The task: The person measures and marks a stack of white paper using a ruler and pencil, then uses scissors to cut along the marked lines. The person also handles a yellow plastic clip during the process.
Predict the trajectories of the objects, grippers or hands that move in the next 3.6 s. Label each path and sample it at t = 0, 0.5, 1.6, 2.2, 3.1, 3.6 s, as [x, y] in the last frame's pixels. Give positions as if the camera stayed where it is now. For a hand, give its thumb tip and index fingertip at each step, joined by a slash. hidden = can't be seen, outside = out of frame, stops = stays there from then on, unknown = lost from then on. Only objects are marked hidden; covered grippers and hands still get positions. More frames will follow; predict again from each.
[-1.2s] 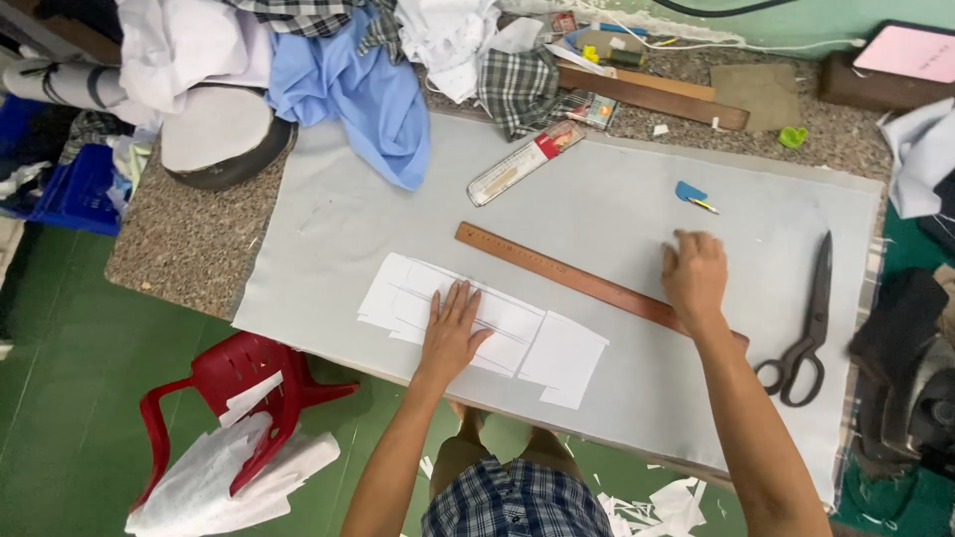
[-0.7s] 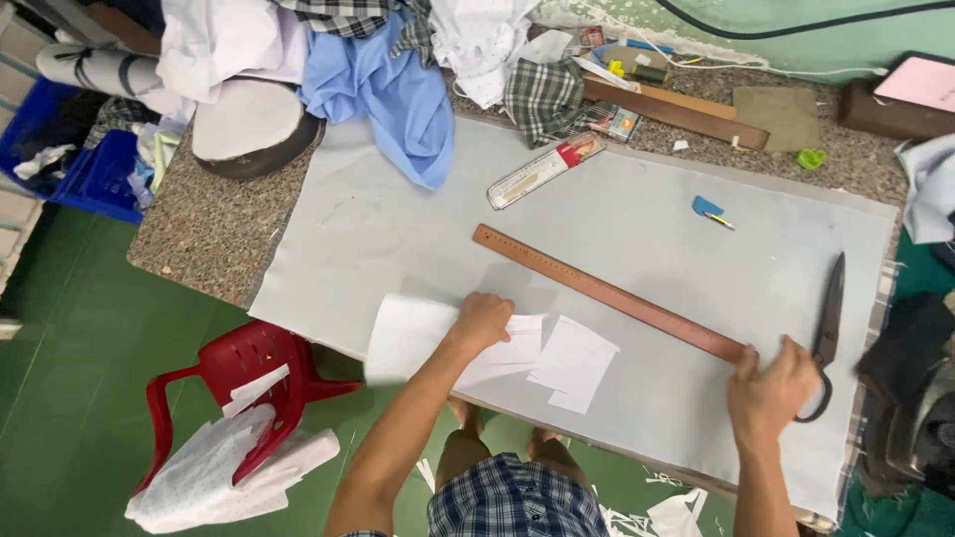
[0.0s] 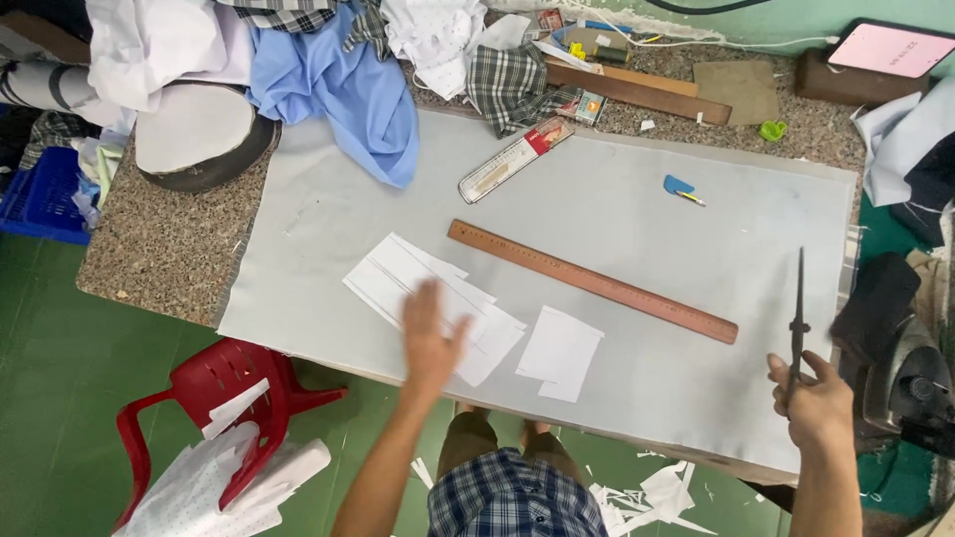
stack of white paper with marked lines: [433, 306] [437, 339] stops
large black scissors: [797, 336] [709, 337] [632, 428] [607, 408] [604, 401] [601, 400]
left hand: [468, 321]/[431, 288] [569, 370]/[562, 348] [521, 344]/[482, 319] [509, 336]/[473, 312] stops
right hand: [771, 359]/[797, 352] [715, 388]/[692, 361] [671, 475]/[659, 472] [644, 449]/[633, 450] [639, 440]/[629, 440] [632, 441]/[628, 442]

